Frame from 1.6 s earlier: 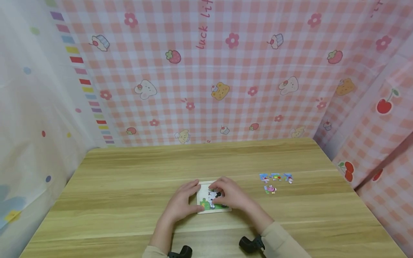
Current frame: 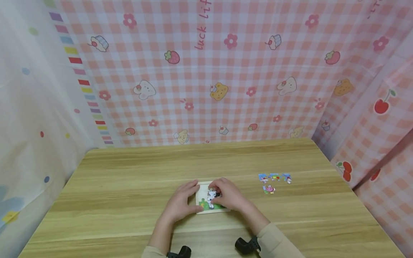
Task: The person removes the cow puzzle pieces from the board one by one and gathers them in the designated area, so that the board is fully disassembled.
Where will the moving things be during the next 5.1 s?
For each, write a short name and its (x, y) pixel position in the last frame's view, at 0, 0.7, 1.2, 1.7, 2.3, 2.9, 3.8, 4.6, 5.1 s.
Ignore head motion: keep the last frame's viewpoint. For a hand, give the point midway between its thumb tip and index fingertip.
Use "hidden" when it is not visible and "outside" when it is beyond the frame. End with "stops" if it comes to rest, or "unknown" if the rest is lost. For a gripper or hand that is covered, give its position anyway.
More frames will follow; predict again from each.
white cow body puzzle piece: (212, 194) (212, 194) (216, 191) (240, 192) (272, 191) (282, 191) stops
right hand: (208, 192) (210, 188) (214, 185) (236, 185) (267, 183) (275, 182) (274, 180) (237, 188) (220, 189)

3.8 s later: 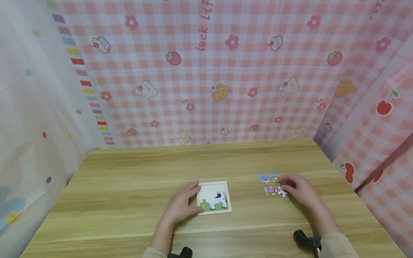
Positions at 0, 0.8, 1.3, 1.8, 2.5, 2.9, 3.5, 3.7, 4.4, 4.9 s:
black-spotted cow rump puzzle piece: (221, 196) (221, 196) (221, 196) (221, 196) (221, 195) (220, 195) (221, 196) (221, 196) (230, 192) (263, 191)
right hand: (276, 181) (238, 189) (221, 190) (217, 194) (217, 193) (217, 192) (219, 193) (219, 192) (228, 190) (259, 187)

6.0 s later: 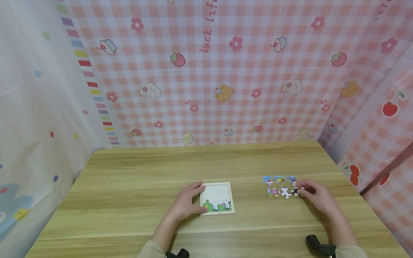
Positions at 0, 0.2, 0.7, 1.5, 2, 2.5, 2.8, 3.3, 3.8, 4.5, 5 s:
right hand: (292, 186) (292, 186) (292, 186) (288, 183) (251, 189) (229, 196) (215, 199) (207, 202) (208, 203) (208, 201) (208, 199)

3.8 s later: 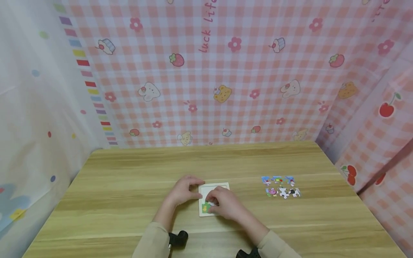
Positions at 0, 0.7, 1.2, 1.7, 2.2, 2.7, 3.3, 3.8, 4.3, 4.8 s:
green and yellow grass puzzle piece: (206, 208) (206, 207) (207, 207) (208, 206) (220, 202) (255, 204) (273, 204) (275, 205) stops
right hand: (207, 203) (207, 201) (207, 199) (208, 199) (220, 194) (252, 196) (268, 195) (269, 196) (270, 196) (267, 194)

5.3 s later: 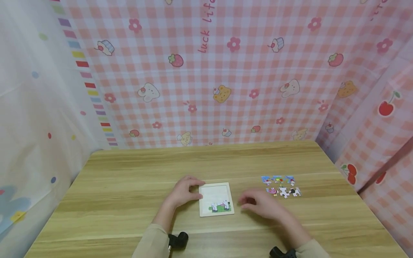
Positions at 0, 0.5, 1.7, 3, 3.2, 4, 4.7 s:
cow front legs puzzle piece: (216, 209) (216, 209) (216, 208) (215, 208) (215, 208) (216, 208) (249, 203)
right hand: (237, 202) (221, 203) (213, 205) (214, 204) (214, 205) (216, 202) (246, 199)

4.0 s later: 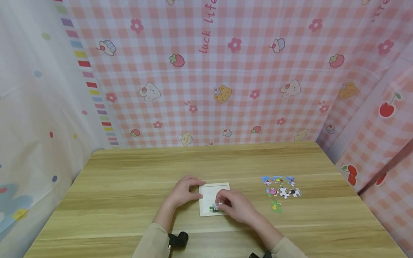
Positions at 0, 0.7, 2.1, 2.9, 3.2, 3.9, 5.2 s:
cow front legs puzzle piece: (216, 208) (249, 203) (292, 208) stops
right hand: (216, 202) (246, 199) (287, 200) (285, 200) (286, 198) (245, 201) (222, 204)

